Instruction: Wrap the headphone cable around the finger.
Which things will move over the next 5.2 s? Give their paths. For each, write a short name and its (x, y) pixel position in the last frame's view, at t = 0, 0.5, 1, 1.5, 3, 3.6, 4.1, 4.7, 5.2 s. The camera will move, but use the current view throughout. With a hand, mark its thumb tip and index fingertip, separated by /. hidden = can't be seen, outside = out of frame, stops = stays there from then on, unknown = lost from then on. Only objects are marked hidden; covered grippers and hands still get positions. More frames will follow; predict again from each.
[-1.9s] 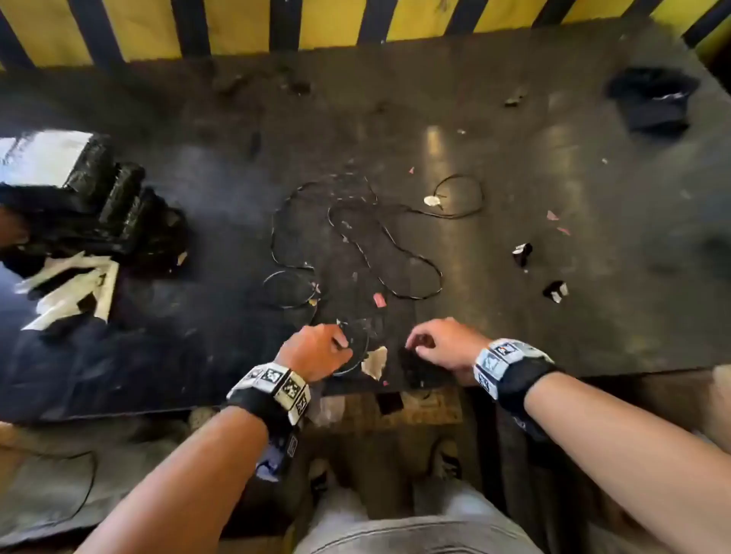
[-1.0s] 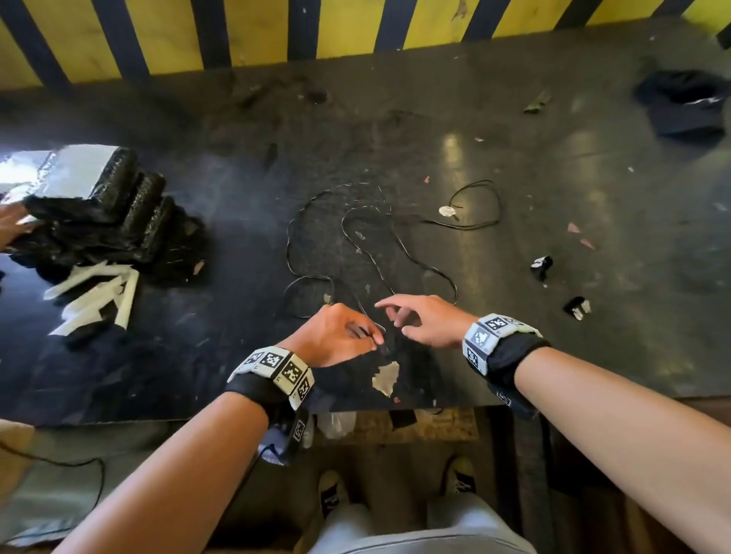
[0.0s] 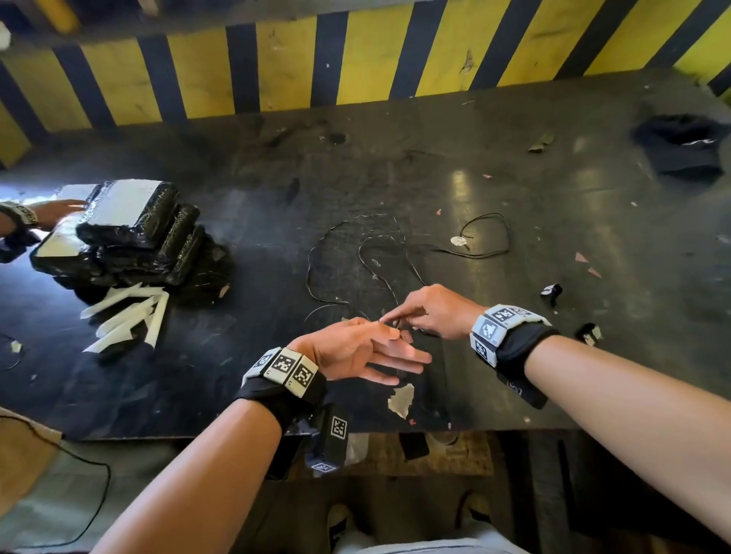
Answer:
black headphone cable: (377, 268) (381, 273) (383, 272) (397, 279) (370, 288) (396, 294) (372, 289) (364, 325) (349, 303)
left hand: (403, 341)/(412, 363) (411, 338)/(431, 357) (405, 306)/(432, 289) (389, 283)/(407, 254) (371, 318)/(401, 295) (366, 257)/(380, 237) (365, 305)/(383, 300) (371, 320)/(395, 313) (340, 268)/(371, 248)
right hand: (406, 323)/(383, 322) (395, 306)/(379, 300) (412, 347)/(415, 356) (385, 403)/(393, 423) (392, 313)/(384, 322) (367, 370)/(362, 381) (376, 318)/(376, 328) (366, 274)/(359, 276) (374, 316)/(376, 329)

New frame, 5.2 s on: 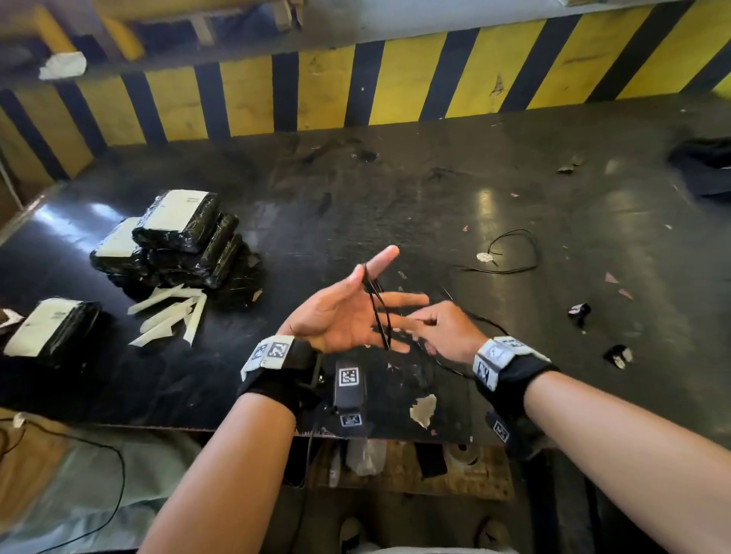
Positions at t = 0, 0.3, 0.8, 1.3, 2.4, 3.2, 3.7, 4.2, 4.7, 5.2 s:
black headphone cable: (379, 308) (368, 302) (365, 338) (377, 363) (367, 317) (362, 361) (368, 371) (366, 345) (366, 316) (364, 342)
left hand: (375, 274)/(403, 257) (359, 260)/(376, 245) (364, 310)/(383, 308) (386, 335)/(404, 332) (363, 281)/(382, 272) (369, 335)/(391, 343) (384, 348)/(394, 372) (372, 312)/(393, 322) (358, 278)/(379, 272) (377, 317)/(387, 333)
right hand: (401, 324)/(403, 336) (380, 350)/(377, 364) (379, 342)/(381, 342) (381, 295)/(383, 293) (376, 381)/(369, 381) (393, 303)/(384, 308) (401, 293)/(381, 296) (402, 339)/(383, 349) (367, 391)/(361, 396) (392, 333)/(392, 345)

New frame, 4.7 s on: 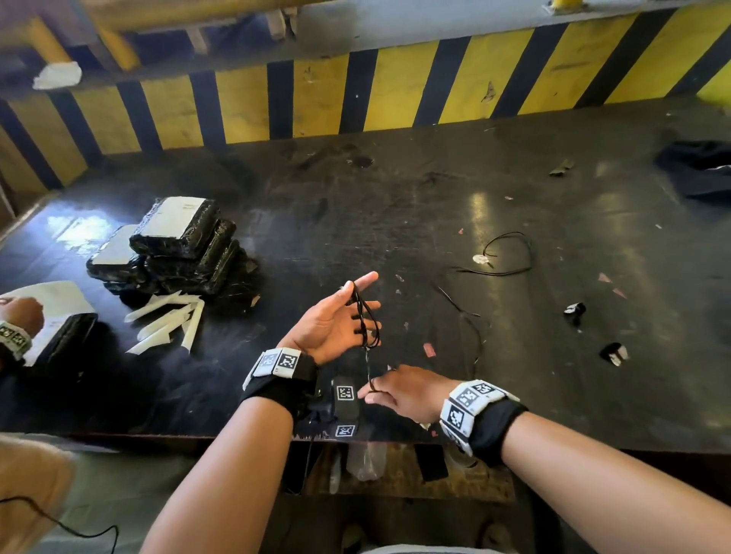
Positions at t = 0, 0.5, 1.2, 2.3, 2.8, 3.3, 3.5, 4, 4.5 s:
black headphone cable: (365, 318) (365, 344) (371, 365) (358, 341) (365, 366) (366, 350) (367, 327) (369, 308) (357, 357)
left hand: (357, 280)/(378, 274) (377, 318)/(387, 334) (377, 327)/(400, 338) (359, 315)/(378, 319) (374, 336)/(394, 351) (368, 314)/(395, 324) (363, 288)/(390, 292) (354, 277)/(382, 271) (370, 336)/(387, 351)
right hand: (369, 393)/(362, 398) (392, 334)/(392, 346) (396, 302)/(381, 300) (387, 353)/(387, 357) (385, 296)/(384, 295) (390, 318)/(385, 315) (392, 336)/(392, 349) (375, 383)/(372, 402) (392, 331)/(388, 336)

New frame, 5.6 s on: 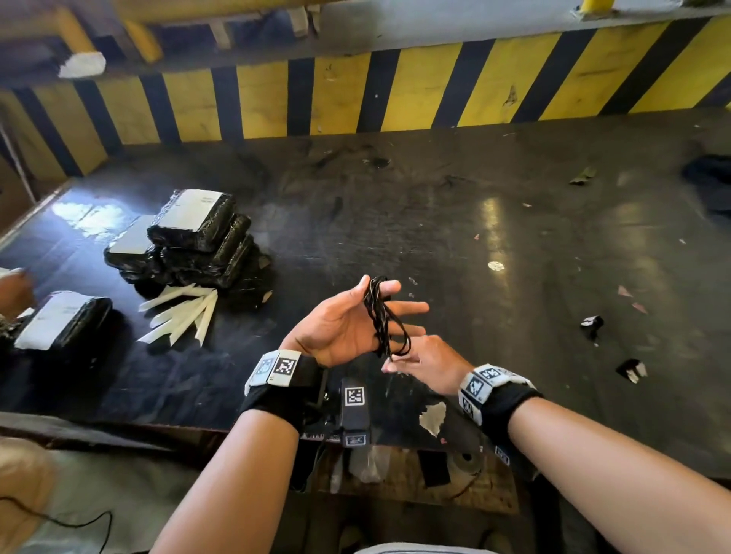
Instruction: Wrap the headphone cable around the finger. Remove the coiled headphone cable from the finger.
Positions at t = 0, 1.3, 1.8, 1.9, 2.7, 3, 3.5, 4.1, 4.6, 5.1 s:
black headphone cable: (385, 320) (384, 360) (379, 298) (376, 298) (383, 363) (388, 368) (386, 343) (387, 351) (418, 352) (415, 350)
left hand: (376, 277)/(406, 289) (378, 323)/(411, 336) (366, 265)/(402, 266) (361, 265)/(395, 264) (389, 336)/(408, 359) (398, 337)/(414, 359) (382, 308)/(373, 325) (381, 316)/(371, 334) (413, 328)/(411, 335) (405, 326)/(401, 336)
right hand: (385, 366)/(388, 371) (413, 297)/(405, 297) (380, 368)/(387, 376) (378, 376)/(388, 385) (426, 311)/(419, 318) (420, 313)/(412, 314) (414, 342)/(400, 321) (397, 346)/(398, 348) (425, 340)/(437, 346) (428, 345)/(438, 351)

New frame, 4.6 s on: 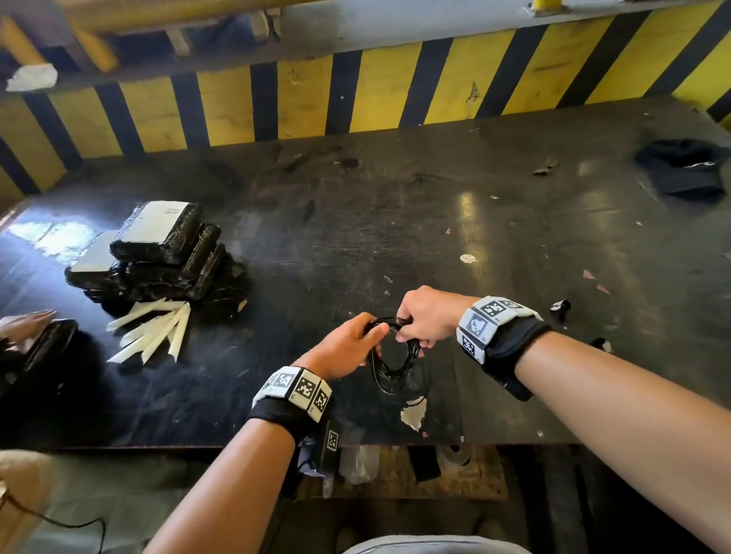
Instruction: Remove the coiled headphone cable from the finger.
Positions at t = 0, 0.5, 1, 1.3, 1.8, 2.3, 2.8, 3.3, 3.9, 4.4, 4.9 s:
black headphone cable: (392, 348) (390, 347) (403, 349) (391, 336) (383, 334) (387, 349) (385, 346) (384, 339) (371, 338) (366, 332) (367, 330)
left hand: (386, 326)/(385, 332) (378, 325)/(376, 334) (397, 325)/(389, 341) (382, 312)/(377, 329) (374, 312)/(371, 331) (378, 325)/(372, 342) (376, 326)/(368, 341) (373, 322)/(369, 336) (360, 321)/(354, 339) (350, 312)/(349, 333) (352, 310)/(350, 332)
right hand: (398, 337)/(410, 341) (402, 341)/(412, 346) (404, 331)/(410, 338) (411, 328)/(404, 323) (413, 344)/(403, 340) (417, 332)/(406, 331) (400, 326)/(390, 337) (390, 366)/(392, 315) (384, 357)/(381, 354) (395, 357)/(389, 362) (388, 346)/(395, 326)

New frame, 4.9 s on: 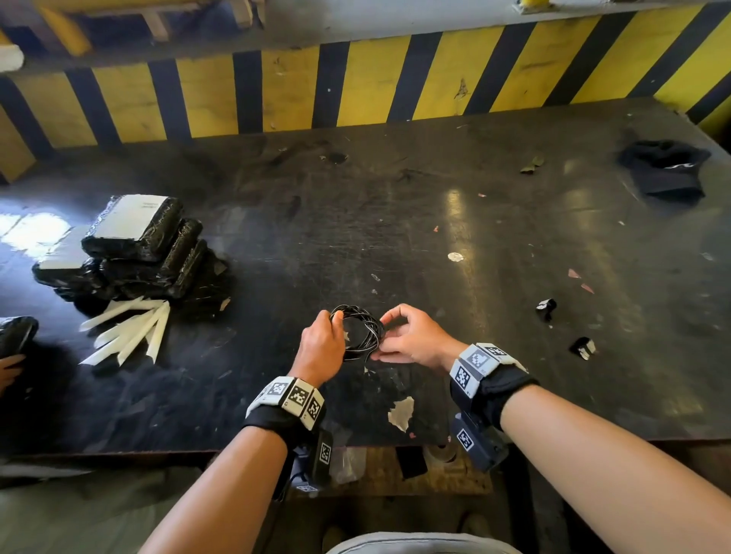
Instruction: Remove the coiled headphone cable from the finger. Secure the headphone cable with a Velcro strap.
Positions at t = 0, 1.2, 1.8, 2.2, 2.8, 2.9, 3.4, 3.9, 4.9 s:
black headphone cable: (354, 331) (386, 343) (501, 315) (515, 320) (533, 315) (540, 313) (530, 321) (532, 325) (529, 337)
black Velcro strap with white label: (546, 306) (546, 306) (546, 306) (549, 304) (557, 293) (556, 292) (545, 301) (542, 308) (538, 325)
left hand: (339, 311)/(337, 333) (379, 319)/(374, 337) (501, 290)/(486, 305) (512, 295)/(501, 310) (531, 291)/(521, 306) (537, 289)/(528, 304) (530, 296)/(520, 311) (531, 299)/(523, 314) (532, 310)/(526, 321)
right hand: (376, 347)/(383, 326) (390, 359)/(403, 344) (585, 324)/(576, 324) (557, 303)/(550, 295) (559, 297)/(567, 296) (559, 296)/(567, 295) (549, 312)/(545, 309) (545, 301)/(538, 307) (550, 316)/(535, 321)

